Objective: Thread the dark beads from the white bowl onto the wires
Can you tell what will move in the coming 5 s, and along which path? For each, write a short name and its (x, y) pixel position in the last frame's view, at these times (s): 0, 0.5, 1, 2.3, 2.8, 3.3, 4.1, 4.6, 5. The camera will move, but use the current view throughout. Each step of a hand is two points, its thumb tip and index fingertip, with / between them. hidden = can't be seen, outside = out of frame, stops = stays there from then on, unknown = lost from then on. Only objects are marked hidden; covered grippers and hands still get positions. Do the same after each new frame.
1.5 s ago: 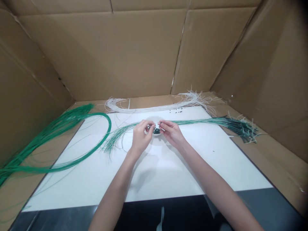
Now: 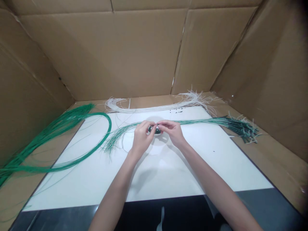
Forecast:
thin green wire: (122, 141) (122, 141) (123, 142) (123, 141) (132, 136) (125, 141) (123, 141) stops
left hand: (155, 127)/(156, 127) (155, 127)/(156, 127) (155, 127)/(156, 128) (154, 128)/(155, 120) (133, 119)/(139, 115) (153, 128)/(157, 127) (146, 125)/(149, 122) (146, 127)/(149, 124) (150, 126)/(150, 127)
right hand: (159, 127)/(158, 125) (159, 126)/(157, 124) (160, 126)/(158, 124) (159, 127)/(157, 125) (160, 125)/(159, 123) (159, 126)/(158, 125) (156, 130)/(152, 129) (158, 126)/(154, 127) (158, 124)/(155, 124)

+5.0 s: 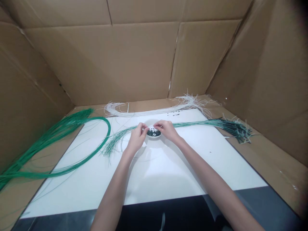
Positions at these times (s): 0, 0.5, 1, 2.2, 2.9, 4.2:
left hand: (148, 129)/(148, 130) (150, 129)/(150, 130) (151, 129)/(151, 130) (150, 130)/(150, 131) (151, 132)/(153, 132) (153, 131)/(154, 133)

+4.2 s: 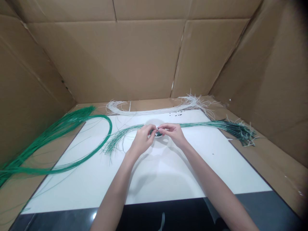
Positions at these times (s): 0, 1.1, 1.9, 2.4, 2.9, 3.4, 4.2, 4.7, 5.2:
left hand: (156, 131)/(157, 132) (155, 132)/(157, 132) (153, 130)/(154, 125) (152, 128)/(152, 125) (153, 129)/(154, 127) (153, 129)/(154, 126) (146, 131)/(149, 127) (152, 129)/(153, 129) (148, 125)/(149, 127)
right hand: (160, 131)/(158, 129) (159, 132)/(157, 129) (159, 130)/(159, 128) (161, 128)/(160, 128) (163, 129)/(162, 129) (161, 127)/(160, 128) (164, 125)/(163, 126) (158, 128)/(155, 125) (154, 134)/(151, 135)

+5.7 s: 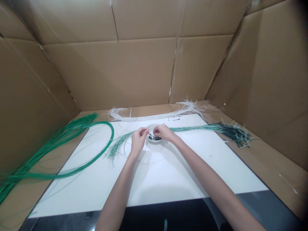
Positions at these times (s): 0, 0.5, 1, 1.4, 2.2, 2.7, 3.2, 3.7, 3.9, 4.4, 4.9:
small dark bead: (154, 132) (156, 129) (156, 129) (159, 126) (160, 127) (160, 127) (160, 127) (159, 128) stops
left hand: (148, 130)/(149, 131) (151, 132)/(151, 133) (151, 132)/(152, 133) (153, 132)/(155, 133) stops
right hand: (156, 134)/(154, 136) (158, 131)/(157, 131) (157, 131)/(156, 131) (161, 130)/(160, 126) (161, 130)/(161, 127) (161, 131)/(161, 127) (161, 131)/(161, 127) (161, 132)/(160, 128) stops

